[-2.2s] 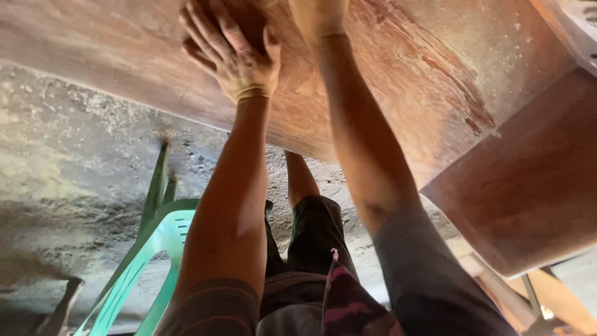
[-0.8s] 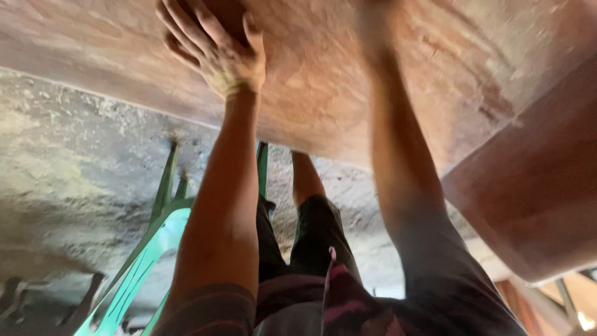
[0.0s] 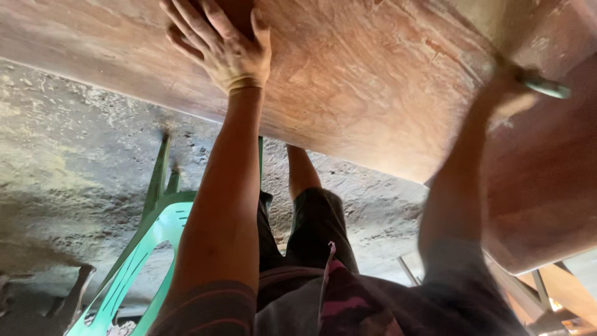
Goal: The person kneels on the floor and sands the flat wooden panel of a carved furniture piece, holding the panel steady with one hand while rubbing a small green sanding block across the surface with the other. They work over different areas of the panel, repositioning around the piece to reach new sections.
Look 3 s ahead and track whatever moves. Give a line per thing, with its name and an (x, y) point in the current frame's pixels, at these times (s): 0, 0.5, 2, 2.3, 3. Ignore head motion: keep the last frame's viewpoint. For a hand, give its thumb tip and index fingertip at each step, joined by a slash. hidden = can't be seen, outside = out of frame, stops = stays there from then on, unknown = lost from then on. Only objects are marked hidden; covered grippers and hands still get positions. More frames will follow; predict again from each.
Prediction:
green-handled scraping tool: (535, 84) (379, 2) (495, 82) hidden hidden
right hand: (502, 41)/(500, 47) (348, 14)/(355, 12) (475, 48)/(474, 56) outside unknown

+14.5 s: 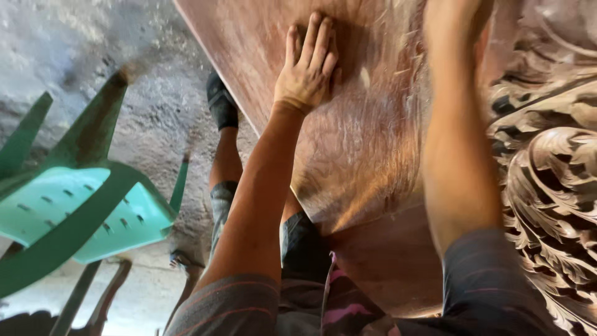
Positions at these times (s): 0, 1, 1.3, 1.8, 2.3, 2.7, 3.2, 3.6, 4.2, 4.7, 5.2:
green-handled scraping tool: hidden hidden (415, 98) (400, 93) (402, 80) (401, 83) (397, 72) (398, 81) (369, 152) (353, 191) (353, 241)
left hand: (337, 69)/(330, 41) (331, 70)/(327, 33) (332, 69)/(326, 37) (330, 66)/(320, 38) (332, 67)/(324, 41) (332, 66)/(326, 32) (333, 66)/(325, 27) (331, 67)/(323, 25) (332, 65)/(323, 29) (315, 67)/(325, 21) (293, 179)/(279, 167)
right hand: outside (467, 5)/outside (416, 116)/(412, 103) (405, 106)/(410, 84) (413, 77)/(412, 61) (414, 84)/(413, 66) (408, 75)/(409, 53) (410, 70)/(413, 48) (414, 53)/(420, 28) (353, 196)/(355, 185) (347, 249)/(363, 243)

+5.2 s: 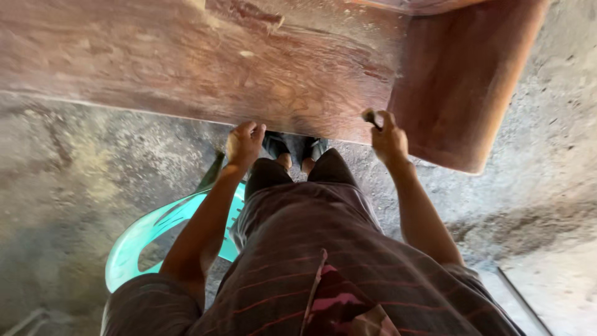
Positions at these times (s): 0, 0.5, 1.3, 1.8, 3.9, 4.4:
green-handled scraping tool: (372, 119) (403, 132) (367, 174) (333, 167) (374, 166) (443, 155)
left hand: (264, 124)/(258, 128) (278, 118)/(266, 127) (214, 122)/(211, 113) (253, 155)/(251, 146) unknown
right hand: (376, 128)/(382, 113) (402, 134)/(404, 115) (359, 164)/(362, 160) (321, 162)/(323, 159) (374, 151)/(376, 153) (444, 152)/(445, 155)

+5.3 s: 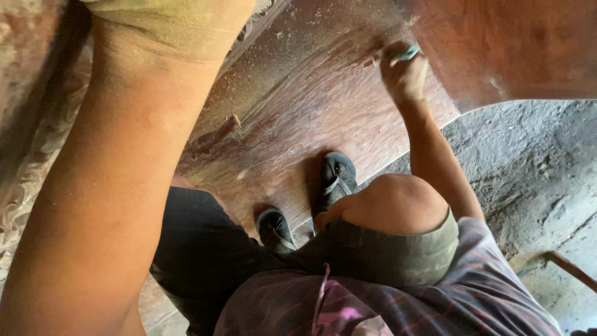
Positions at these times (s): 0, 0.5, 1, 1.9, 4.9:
green-handled scraping tool: (403, 55) (398, 63) (414, 51) (410, 55) (394, 65)
left hand: (241, 32)/(252, 8) (240, 36)/(252, 16) (239, 34)/(249, 16) (219, 40)/(221, 32) (214, 45)/(216, 29)
right hand: (390, 48)/(390, 51) (387, 47)/(388, 47) (404, 38)/(399, 49) (409, 43)/(398, 47) (383, 53)/(382, 55)

